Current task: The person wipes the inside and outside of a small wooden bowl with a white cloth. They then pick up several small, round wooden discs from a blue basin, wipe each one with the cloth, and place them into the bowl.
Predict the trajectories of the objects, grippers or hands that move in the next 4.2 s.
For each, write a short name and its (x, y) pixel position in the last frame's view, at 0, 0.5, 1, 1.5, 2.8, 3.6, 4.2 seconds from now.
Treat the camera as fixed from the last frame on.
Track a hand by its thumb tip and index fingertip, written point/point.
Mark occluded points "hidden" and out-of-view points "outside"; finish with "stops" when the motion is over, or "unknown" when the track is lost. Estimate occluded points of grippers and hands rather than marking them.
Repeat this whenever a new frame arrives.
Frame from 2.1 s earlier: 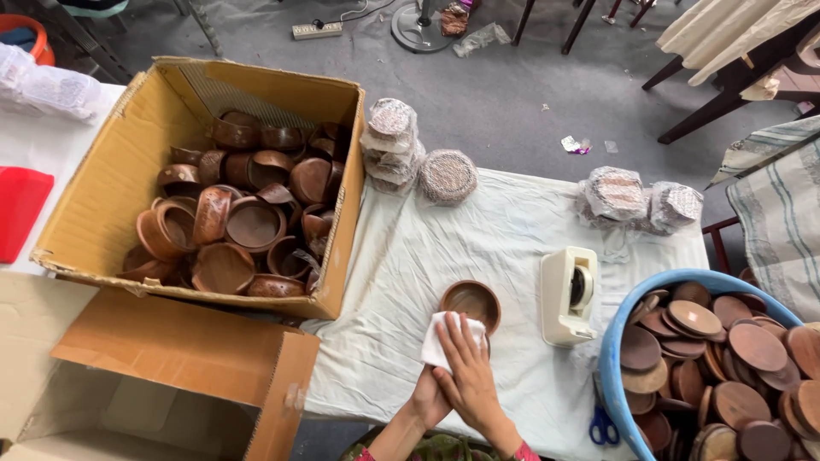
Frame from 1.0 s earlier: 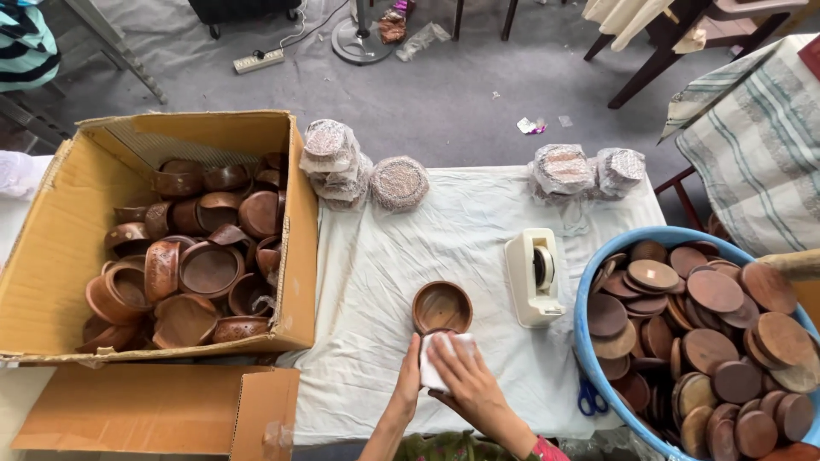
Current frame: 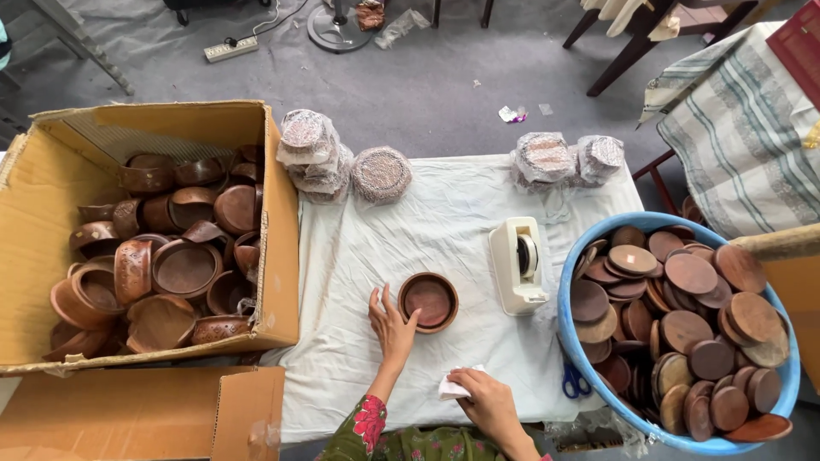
white cloth: (456, 384) (466, 383) (674, 376) (773, 271) (517, 312) (430, 329) (440, 327)
left hand: (418, 311)/(385, 285) (442, 327)/(425, 299) (446, 348)/(444, 329) (448, 362)/(445, 342) (448, 317)/(477, 307) (431, 319)/(477, 297) (427, 319)/(466, 302)
right hand: (459, 396)/(451, 378) (473, 396)/(465, 377) (675, 376)/(687, 360) (778, 259)/(784, 259) (496, 322)/(491, 305) (433, 358)/(430, 318) (437, 355)/(441, 312)

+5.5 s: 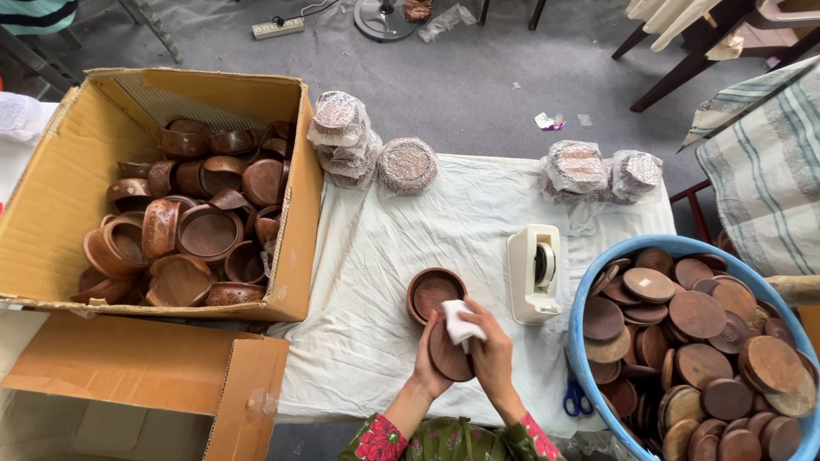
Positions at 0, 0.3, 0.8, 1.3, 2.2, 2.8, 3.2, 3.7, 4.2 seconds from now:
white cloth: (461, 321) (420, 353) (446, 317) (459, 313) (435, 346) (485, 362) (477, 363) stops
brown wooden disc with carved flower: (450, 351) (435, 325) (432, 324) (435, 336) (426, 321) (433, 378) (433, 328) (439, 308) (439, 308)
left hand: (431, 312)/(463, 309) (401, 304)/(439, 287) (424, 317)/(424, 279) (408, 307)/(441, 300) (397, 300)/(427, 284) (420, 350)/(425, 345) (413, 317)/(411, 313) (410, 315)/(403, 312) (429, 370)/(429, 338)
right hand: (468, 331)/(462, 312) (417, 386)/(406, 346) (451, 338)/(442, 318) (457, 323)/(458, 303) (447, 369)/(426, 339) (497, 376)/(487, 353) (487, 375)/(480, 355) stops

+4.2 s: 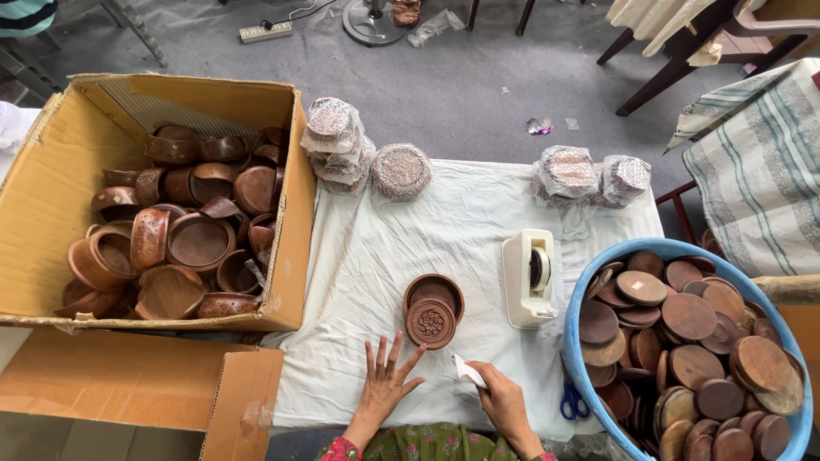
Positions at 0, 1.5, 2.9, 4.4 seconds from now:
white cloth: (468, 371) (726, 367) (542, 344) (441, 346)
olive-brown carved wooden disc: hidden hidden (509, 362) (421, 331)
left hand: (424, 379)/(424, 346) (450, 362)/(435, 334) (462, 345)/(494, 334) (411, 309)/(424, 294)
right hand: (478, 383)/(469, 362) (730, 372)/(744, 359) (532, 362)/(531, 357) (440, 361)/(436, 347)

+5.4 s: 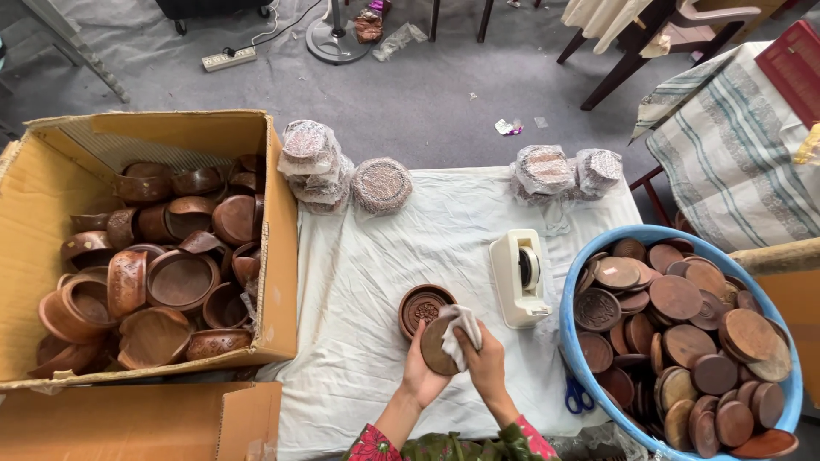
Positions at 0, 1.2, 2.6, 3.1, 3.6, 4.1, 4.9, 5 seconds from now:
white cloth: (461, 332) (452, 330) (421, 367) (445, 350) (454, 328) (426, 361) (450, 348) (450, 358)
olive-brown carved wooden disc: (441, 347) (434, 346) (416, 345) (435, 342) (434, 350) (417, 328) (439, 341) (442, 344)
left hand: (421, 323)/(453, 315) (407, 324)/(436, 311) (386, 334)/(425, 323) (448, 332)/(442, 307) (417, 322)/(446, 314) (403, 311)/(417, 297) (449, 332)/(428, 293) (444, 330)/(423, 297)
right hand: (457, 331)/(461, 318) (458, 348)/(464, 315) (425, 395)/(416, 357) (449, 351)/(435, 349) (455, 335)/(453, 325) (429, 389)/(425, 348) (461, 344)/(440, 340) (449, 355)/(439, 354)

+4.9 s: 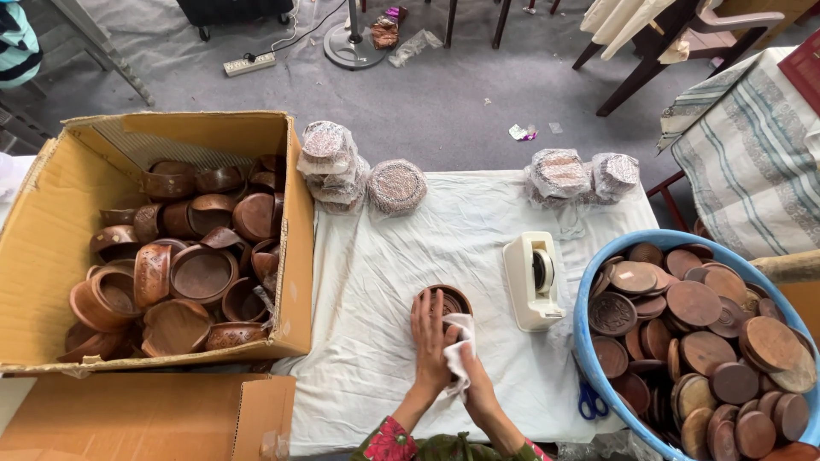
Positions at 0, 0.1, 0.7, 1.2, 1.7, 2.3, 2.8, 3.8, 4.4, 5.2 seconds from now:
white cloth: (459, 351) (459, 361) (490, 376) (479, 364) (488, 378) (493, 392) (543, 428) (601, 454) (598, 454) (606, 457)
olive-brown carved wooden disc: (448, 343) (452, 347) (460, 370) (445, 314) stops
left hand: (459, 334)/(439, 295) (454, 333)/(433, 299) (452, 399)/(441, 352) (404, 352)/(398, 330) (440, 354)/(434, 324) (422, 359)/(417, 338) (549, 365)/(552, 344) (658, 351)/(676, 327) (678, 388)/(681, 375) (650, 370)/(649, 352)
right hand: (471, 348)/(449, 343) (458, 358)/(448, 357) (488, 362)/(482, 363) (479, 355)/(479, 349) (488, 372)/(485, 367) (491, 392)/(488, 383) (538, 442)/(534, 428) outside/(586, 444) outside/(584, 443) outside/(587, 450)

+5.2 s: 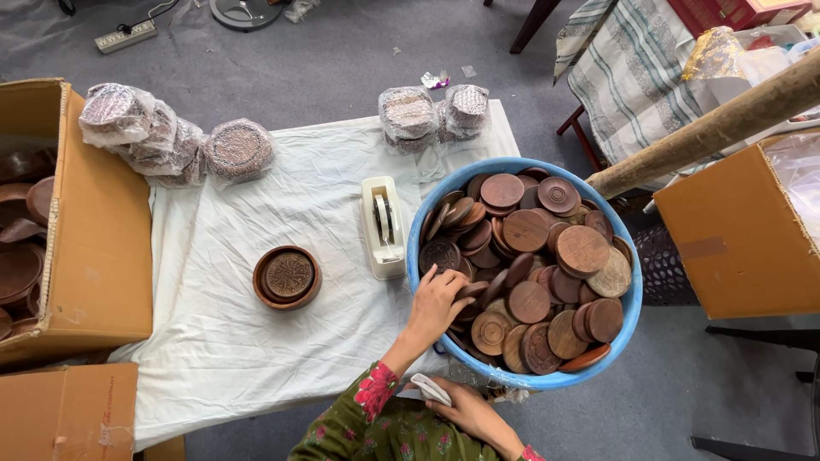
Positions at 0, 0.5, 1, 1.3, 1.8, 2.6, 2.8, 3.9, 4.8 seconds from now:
white cloth: (430, 389) (433, 386) (411, 375) (385, 341) (526, 318) (615, 361) stops
small dark carved wooden disc: (470, 292) (465, 320) (388, 349) (357, 347) (508, 284) hidden hidden hidden hidden
left hand: (469, 300)/(465, 283) (444, 327)/(457, 328) (339, 336)/(361, 315) (324, 334)/(345, 316) (348, 313)/(364, 306) (520, 324)/(546, 283) (488, 270)/(501, 236) (536, 370)/(557, 354) (521, 326)/(556, 312)
right hand: (425, 405)/(415, 385) (424, 396)/(419, 380) (414, 346)/(399, 348) (372, 346)/(374, 326) (525, 304)/(538, 293) (628, 356)/(642, 346) (629, 356)/(641, 344) (629, 351)/(640, 339) (623, 351)/(634, 341)

